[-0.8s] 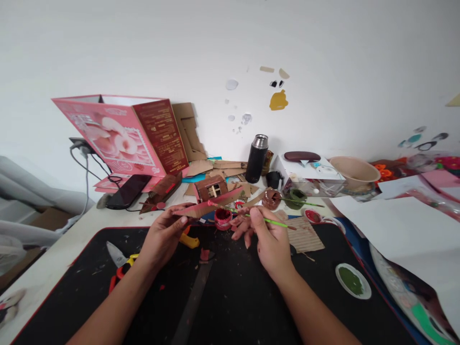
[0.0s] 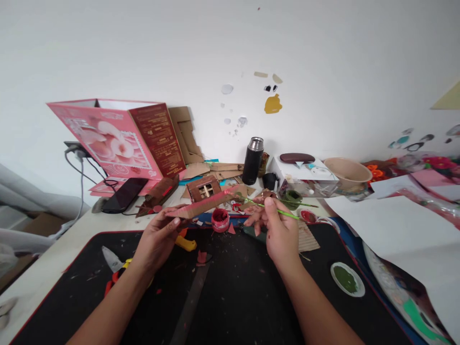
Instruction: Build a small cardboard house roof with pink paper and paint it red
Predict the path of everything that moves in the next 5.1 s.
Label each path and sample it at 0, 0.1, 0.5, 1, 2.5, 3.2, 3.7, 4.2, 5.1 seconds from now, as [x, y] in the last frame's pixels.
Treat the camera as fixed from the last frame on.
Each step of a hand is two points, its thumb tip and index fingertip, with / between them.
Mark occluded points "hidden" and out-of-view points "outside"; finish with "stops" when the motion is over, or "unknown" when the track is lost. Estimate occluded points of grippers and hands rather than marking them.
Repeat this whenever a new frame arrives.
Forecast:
green-handled paintbrush: [264, 206] [267, 204] [266, 205] [275, 201] [276, 198] [277, 199] [278, 198] [274, 200] [271, 201]
right hand: [267, 196]/[253, 202] [270, 195]/[256, 200] [268, 195]/[255, 201] [279, 191]/[265, 196] [280, 188]/[268, 193] [280, 188]/[267, 193] [283, 187]/[271, 193] [278, 189]/[266, 194] [275, 191]/[262, 197]

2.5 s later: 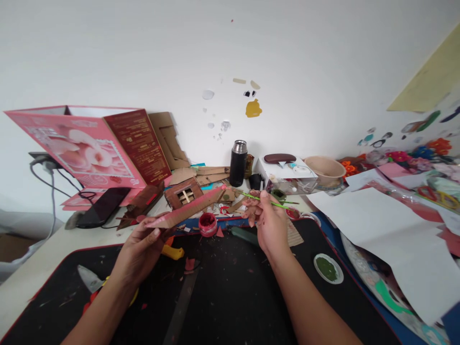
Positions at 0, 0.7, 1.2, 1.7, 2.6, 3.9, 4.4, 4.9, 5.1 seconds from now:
green-handled paintbrush: [259, 198] [259, 199] [260, 198] [256, 201] [254, 202] [260, 198] [263, 198] [262, 198] [246, 211]
right hand: [261, 189]/[252, 194] [261, 189]/[251, 194] [264, 187]/[255, 194] [259, 190]/[249, 195] [256, 191]/[246, 198] [264, 188]/[254, 193] [265, 188]/[256, 193] [267, 188]/[254, 195] [247, 200]/[235, 206]

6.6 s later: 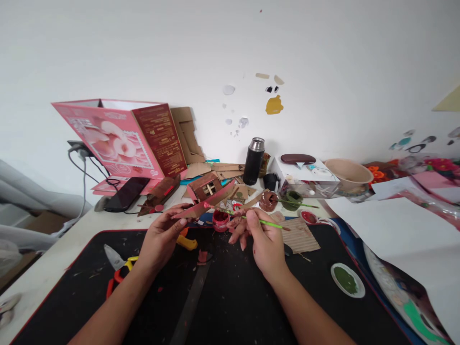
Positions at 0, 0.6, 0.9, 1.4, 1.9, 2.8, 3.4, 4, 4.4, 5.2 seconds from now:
green-handled paintbrush: [248, 218] [244, 220] [256, 212] [266, 205] [268, 205] [276, 200] [273, 203] [275, 201] [276, 201] [257, 213]
right hand: [247, 209]/[234, 215] [244, 211]/[231, 218] [258, 203]/[246, 209] [270, 197]/[258, 201] [271, 195]/[259, 199] [282, 190]/[269, 195] [276, 192]/[264, 197] [280, 190]/[267, 196] [282, 189]/[269, 195] [257, 203]/[244, 208]

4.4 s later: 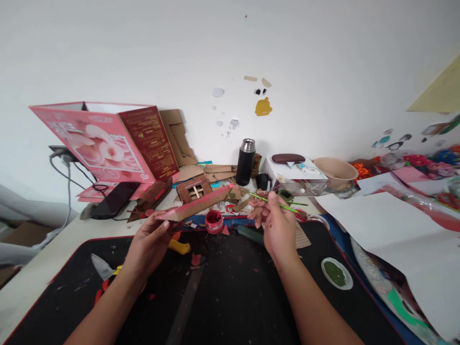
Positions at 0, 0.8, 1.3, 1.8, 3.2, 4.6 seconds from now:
green-handled paintbrush: [266, 200] [247, 213] [247, 214] [229, 231] [235, 225] [241, 220]
left hand: [170, 221]/[166, 212] [175, 221]/[172, 216] [175, 221]/[172, 214] [182, 222]/[180, 217] [179, 221]/[177, 211] [180, 223]/[178, 213]
right hand: [271, 189]/[260, 195] [247, 203]/[235, 209] [247, 204]/[236, 211] [225, 225]/[213, 231] [231, 219]/[219, 225] [238, 212]/[225, 217]

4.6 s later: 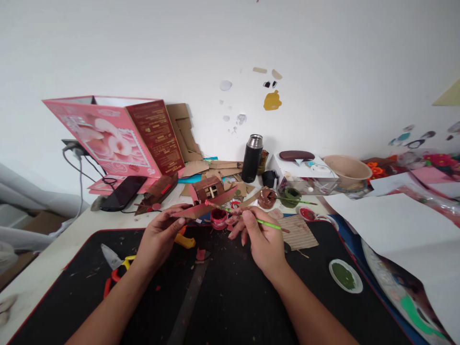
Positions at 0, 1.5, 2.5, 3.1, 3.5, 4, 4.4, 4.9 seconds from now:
painted cardboard houseboat model: [209, 198] [208, 199] [207, 196] [192, 186] [206, 194] [223, 206] [229, 209] [235, 207]
green-handled paintbrush: [248, 218] [238, 227] [250, 220] [265, 215] [252, 216] [256, 215] [263, 216] hidden
left hand: [186, 217]/[184, 208] [189, 218]/[189, 210] [183, 214]/[182, 206] [169, 212]/[166, 205] [181, 227]/[178, 224] [196, 243]/[202, 242] [207, 251]/[217, 252] [214, 255]/[229, 252]
right hand: [245, 209]/[231, 213] [232, 221]/[220, 226] [245, 211]/[231, 215] [252, 200]/[241, 206] [240, 207]/[233, 206] [246, 206]/[234, 208] [256, 206]/[239, 210] [260, 205]/[244, 216]

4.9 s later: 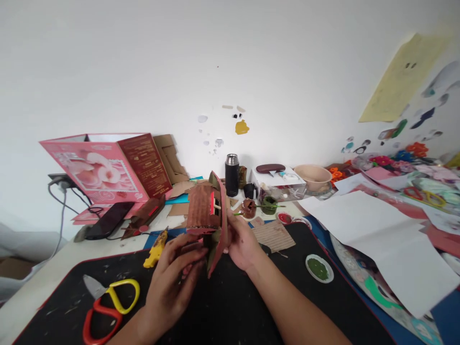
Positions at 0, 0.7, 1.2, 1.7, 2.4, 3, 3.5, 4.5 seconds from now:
painted cardboard houseboat model: [210, 214] [200, 215] [201, 214] [204, 216] [198, 227] [194, 235] [185, 256] [157, 232]
left hand: [194, 258]/[205, 251] [190, 252]/[197, 250] [182, 249]/[196, 246] unknown
right hand: [228, 208]/[220, 221] [220, 213]/[214, 224] [219, 214]/[210, 226] [221, 216]/[216, 232] [210, 226]/[204, 229] [210, 230]/[200, 233] [202, 245]/[192, 244] [211, 227]/[198, 244]

